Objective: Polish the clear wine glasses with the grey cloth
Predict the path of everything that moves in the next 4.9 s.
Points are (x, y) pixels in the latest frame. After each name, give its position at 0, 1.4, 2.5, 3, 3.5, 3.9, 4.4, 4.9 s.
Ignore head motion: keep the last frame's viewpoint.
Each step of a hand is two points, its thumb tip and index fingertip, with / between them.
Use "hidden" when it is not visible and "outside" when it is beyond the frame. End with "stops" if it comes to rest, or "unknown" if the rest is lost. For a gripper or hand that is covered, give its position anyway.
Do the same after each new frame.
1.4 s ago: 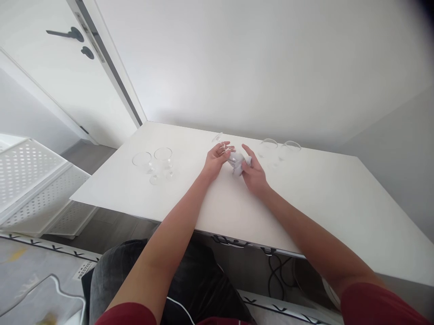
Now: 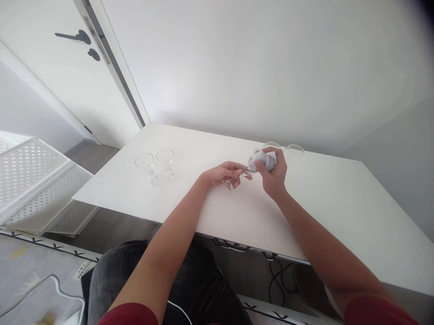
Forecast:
grey cloth: (262, 162) (254, 154) (255, 158) (242, 166) (240, 170) (239, 171) (240, 169) (247, 169)
clear wine glass: (250, 167) (248, 168) (247, 160) (237, 158) (236, 158) (233, 156) (224, 154) (230, 152)
left hand: (243, 170)/(251, 173) (249, 175)/(242, 180) (248, 166)/(245, 166) (241, 157)/(238, 148) (243, 158)/(243, 151) (238, 153)/(241, 150) (226, 154)/(226, 139) (232, 153)/(234, 143)
right hand: (259, 161)/(264, 151) (245, 169)/(245, 161) (265, 154)/(250, 152) (243, 165)/(239, 164) (237, 168)/(236, 165) (240, 165)/(238, 170) (245, 158)/(234, 159) (246, 163)/(250, 158)

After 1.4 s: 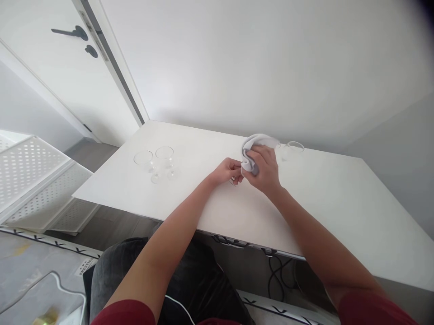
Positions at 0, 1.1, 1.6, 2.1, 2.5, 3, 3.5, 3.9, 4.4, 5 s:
grey cloth: (254, 152) (255, 156) (242, 164) (240, 167) (239, 169) (240, 167) (247, 166) (253, 162) (243, 165) (244, 180)
clear wine glass: (248, 165) (247, 157) (237, 155) (237, 155) (233, 154) (224, 151) (230, 150) (232, 149) (219, 145) (229, 155)
left hand: (249, 172)/(242, 177) (248, 164)/(245, 164) (241, 155)/(238, 146) (243, 155)/(243, 148) (238, 151)/(241, 147) (226, 151)/(226, 137) (232, 150)/(234, 140) (236, 159)/(238, 142) (222, 146)/(221, 133) (227, 161)/(231, 139)
right hand: (245, 166)/(245, 158) (265, 151)/(250, 149) (243, 162)/(239, 161) (237, 166)/(237, 163) (240, 163)/(238, 167) (245, 156)/(235, 157) (246, 160)/(250, 156) (254, 155)/(254, 156) (250, 157)/(249, 155) (243, 159)/(238, 167)

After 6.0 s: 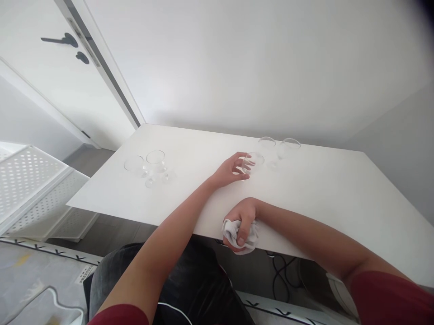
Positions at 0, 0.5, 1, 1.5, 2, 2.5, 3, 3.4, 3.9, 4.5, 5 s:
grey cloth: (239, 235) (236, 233) (236, 235) (236, 234) (237, 233) (237, 232) (229, 240) (222, 191) (225, 171) (228, 167) (231, 166)
clear wine glass: (247, 163) (258, 167) (278, 167) (291, 168) stops
clear wine glass: (158, 162) (158, 162) (158, 162) (158, 162) (158, 162) (158, 162) (158, 162) (203, 149) (207, 152) (216, 159) (215, 160)
left hand: (251, 177)/(251, 161) (248, 185)/(241, 185) (259, 190)/(260, 190) (262, 194)/(267, 192) (261, 190)/(263, 188) (186, 183)/(178, 183) (172, 167)/(164, 164) (197, 139)/(203, 143) (213, 152)/(214, 148) (225, 163)/(225, 156) (225, 168)/(223, 157)
right hand: (252, 248)/(245, 248) (248, 247)/(240, 247) (245, 250)/(238, 249) (239, 250)/(233, 248) (245, 250)/(234, 247) (251, 252)/(233, 248) (236, 245)/(218, 248) (228, 180)/(215, 180) (232, 164)/(237, 164) (222, 175)/(235, 149) (230, 166)/(235, 149)

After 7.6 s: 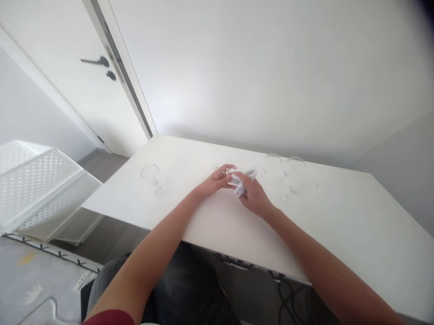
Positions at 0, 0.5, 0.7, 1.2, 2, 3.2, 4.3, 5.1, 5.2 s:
grey cloth: (241, 181) (251, 180) (256, 179) (247, 184) (251, 184) hidden (243, 180) (244, 187) (244, 188)
clear wine glass: (229, 176) (236, 178) (239, 177) (241, 183) (243, 181) (240, 175) (218, 165) (225, 179) (222, 171)
left hand: (231, 177)/(237, 169) (234, 184)/(234, 173) (229, 177)/(230, 180) (236, 184)/(233, 187) (234, 181)/(229, 187) (235, 174)/(233, 183) (216, 164)/(219, 156) (219, 191)/(225, 172) (219, 179)/(223, 163)
right hand: (238, 189)/(234, 175) (244, 184)/(242, 178) (244, 183)/(245, 174) (251, 169)/(241, 172) (255, 168)/(243, 169) unknown

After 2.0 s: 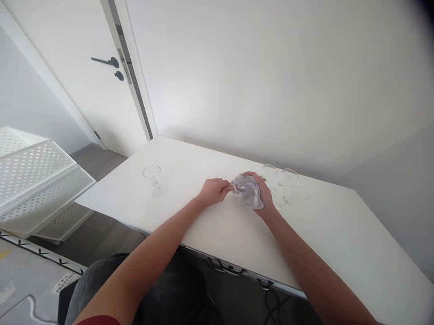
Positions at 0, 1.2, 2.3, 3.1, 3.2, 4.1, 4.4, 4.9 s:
grey cloth: (248, 190) hidden (240, 187) (241, 194) (241, 195) (212, 238) stops
clear wine glass: (241, 188) (238, 181) (217, 170) (223, 184) (221, 176) (241, 178) (247, 180) (264, 186)
left hand: (232, 187)/(227, 193) (234, 180)/(231, 189) (217, 169)/(220, 161) (219, 196)/(225, 178) (219, 183)/(223, 168) (242, 192)/(238, 169) (238, 195)/(238, 192) (248, 204)/(254, 202)

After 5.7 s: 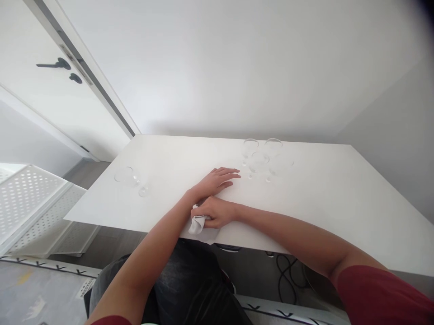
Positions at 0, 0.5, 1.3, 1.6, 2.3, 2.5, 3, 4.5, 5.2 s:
grey cloth: (201, 227) (201, 223) (211, 193) (214, 183) (216, 171) (209, 177) (206, 183) (214, 179) (215, 172)
clear wine glass: (128, 179) (128, 179) (128, 179) (128, 179) (200, 173) (201, 176) (201, 180) (209, 182) (207, 180)
left hand: (233, 184)/(244, 180) (238, 190)/(250, 184) (180, 190)/(189, 191) (139, 186)/(124, 187) (199, 176)/(194, 164) (199, 178)/(198, 168) (202, 182)/(200, 170) (205, 185)/(201, 185) (197, 183)/(197, 189)

